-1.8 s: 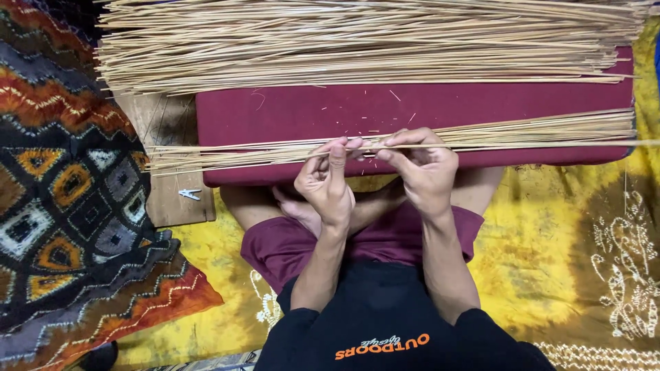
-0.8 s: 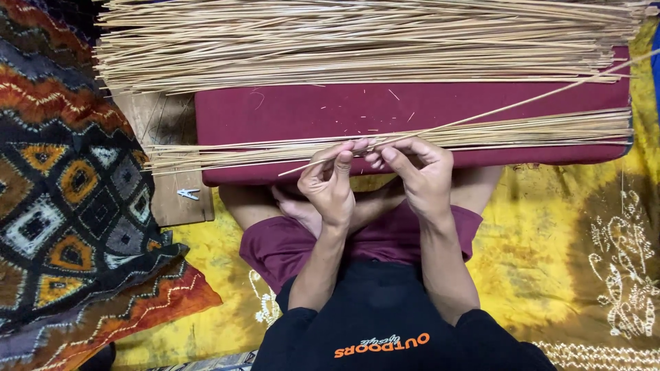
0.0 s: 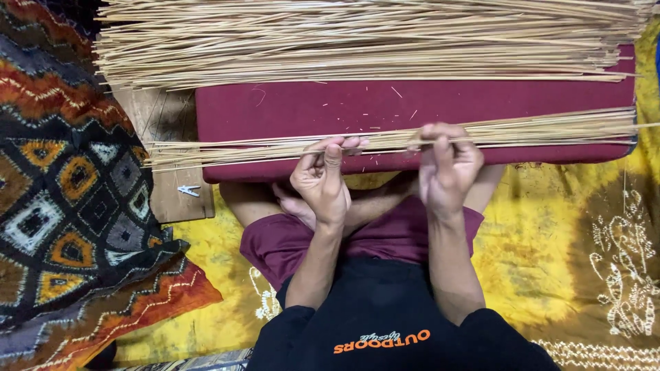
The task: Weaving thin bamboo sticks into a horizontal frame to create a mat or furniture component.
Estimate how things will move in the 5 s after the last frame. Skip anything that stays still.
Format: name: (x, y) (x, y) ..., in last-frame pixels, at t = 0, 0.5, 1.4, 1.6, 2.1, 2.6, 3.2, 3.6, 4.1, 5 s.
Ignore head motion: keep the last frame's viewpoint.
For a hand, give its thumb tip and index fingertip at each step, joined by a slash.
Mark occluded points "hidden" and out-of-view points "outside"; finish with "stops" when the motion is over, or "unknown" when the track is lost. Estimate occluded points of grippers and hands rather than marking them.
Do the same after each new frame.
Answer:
thin bamboo stick: (469, 137) (462, 143) (464, 138) (464, 142) (462, 147) (462, 144) (461, 150) (464, 148) (467, 140) (465, 150)
left hand: (336, 145)/(343, 141) (348, 134)/(344, 134) (357, 140)/(340, 135) (353, 141)/(340, 144) (328, 139)/(320, 146) (382, 156)/(355, 142) (385, 154)/(349, 136) (363, 151)/(328, 139) (369, 147)/(366, 147) (353, 143)/(346, 147)
right hand: (440, 133)/(427, 131) (406, 135)/(401, 141) (402, 140)/(394, 144) (385, 155)/(388, 151) (395, 151)/(389, 154) (413, 141)/(402, 143) (407, 150)/(400, 149) (416, 144)/(408, 146) (404, 145)/(401, 150) (399, 154)/(394, 152)

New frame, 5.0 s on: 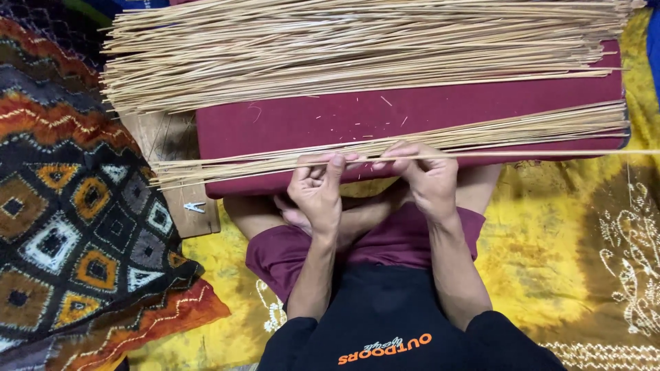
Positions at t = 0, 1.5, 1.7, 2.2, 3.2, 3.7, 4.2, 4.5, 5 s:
thin bamboo stick: (454, 155) (452, 152) (452, 146) (425, 118) (423, 136) (421, 147) (419, 153) (420, 148) (419, 155)
left hand: (344, 152)/(337, 156) (347, 161)/(354, 151) (337, 155)/(342, 156) (330, 152)/(335, 153) (319, 146)/(327, 148) (334, 149)/(343, 153) (346, 157)/(353, 158) (349, 157)/(357, 158) (352, 159)/(360, 160)
right hand: (389, 161)/(385, 160) (410, 151)/(403, 154) (417, 145)/(408, 149) (366, 144)/(360, 151) (376, 149)/(371, 133) (373, 148)/(370, 150) (368, 154)/(369, 158) (365, 159)/(367, 159) (371, 156)/(374, 165)

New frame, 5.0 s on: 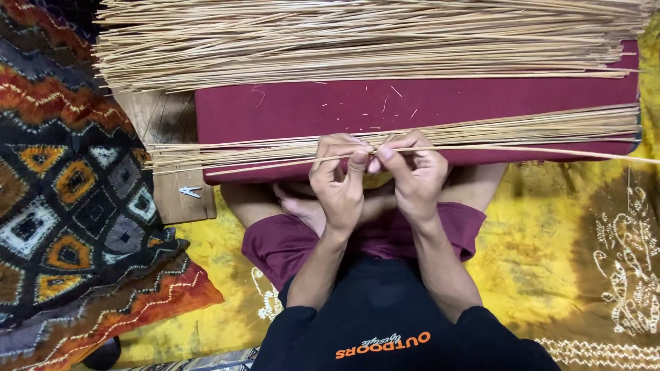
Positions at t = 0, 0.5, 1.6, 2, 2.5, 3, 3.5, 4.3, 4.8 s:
thin bamboo stick: (433, 148) (431, 143) (428, 162) (429, 146) (430, 147) (431, 149) (431, 146) (435, 143) (440, 147)
left hand: (364, 150)/(371, 151) (381, 149)/(363, 149) (344, 132)/(339, 135) (367, 151)/(369, 144) (378, 149)/(377, 145) (378, 152)/(360, 146) (368, 149)/(368, 145) (359, 140)/(365, 142) (335, 142)/(341, 144)
right hand: (382, 147)/(384, 157) (415, 132)/(403, 142) (398, 147)/(391, 158) (428, 133)/(422, 145) (434, 135)/(424, 147) (423, 136)/(415, 148) (427, 135)/(420, 147) (371, 149)/(374, 150) (381, 156)/(385, 141)

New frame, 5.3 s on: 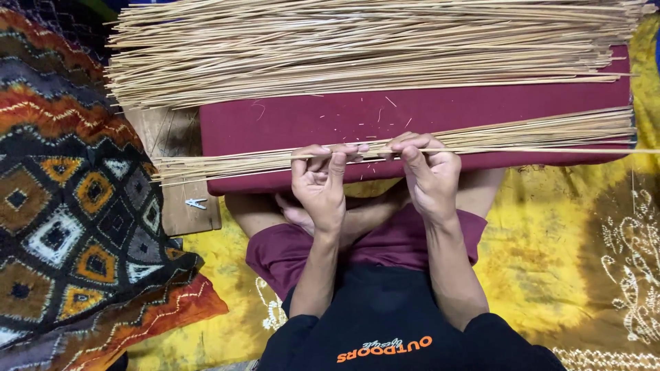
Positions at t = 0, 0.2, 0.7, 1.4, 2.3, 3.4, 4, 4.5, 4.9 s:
left hand: (342, 149)/(329, 152) (338, 145)/(325, 148) (353, 155)/(339, 165) (365, 162)/(339, 166) (361, 160)/(337, 163) (364, 162)/(342, 169) (366, 165)/(344, 171) (362, 163)/(341, 169) (360, 162)/(339, 168)
right hand: (408, 146)/(397, 150) (399, 153)/(390, 154) (385, 151)/(389, 163) (382, 170)/(382, 166) (372, 170)/(376, 167) (385, 164)/(375, 160) (379, 165)/(378, 161) stops

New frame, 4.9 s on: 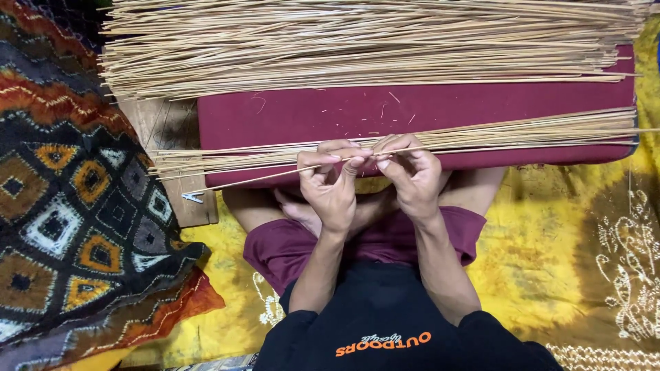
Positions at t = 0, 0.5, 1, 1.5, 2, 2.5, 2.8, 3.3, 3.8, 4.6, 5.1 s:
left hand: (362, 156)/(340, 163) (359, 155)/(339, 159) (361, 157)/(341, 161) (360, 157)/(339, 161) (358, 158)/(337, 162) (357, 158)/(337, 162) (366, 156)/(343, 161) (366, 157)/(345, 163) (363, 158)/(342, 162) (346, 152)/(327, 156) (367, 159)/(329, 154)
right hand: (379, 160)/(380, 160) (375, 163)/(374, 153) (376, 157)/(374, 153) (373, 163)/(374, 156) (375, 160)/(371, 155) (377, 165)/(372, 155) (365, 163)/(378, 160) (379, 161)/(377, 157) (377, 160)/(376, 157) (407, 148)/(395, 151) (408, 145)/(400, 156)

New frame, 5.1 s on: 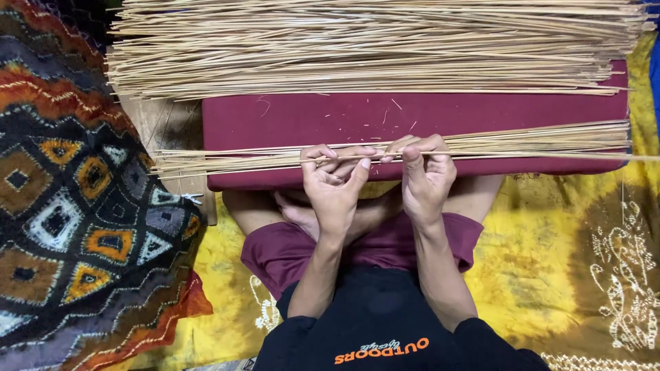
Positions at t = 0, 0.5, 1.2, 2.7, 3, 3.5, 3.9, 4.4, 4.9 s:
left hand: (369, 159)/(331, 153) (375, 164)/(332, 152) (370, 158)/(330, 148) (363, 154)/(342, 158) (361, 155)/(342, 157) (361, 155)/(340, 161) (356, 151)/(336, 158) stops
right hand: (410, 146)/(402, 157) (406, 149)/(399, 157) (405, 148)/(399, 156) (374, 161)/(371, 155) (377, 160)/(373, 156) (378, 160)/(373, 153) (379, 164)/(375, 152) (382, 150)/(377, 148) (372, 152)/(370, 151)

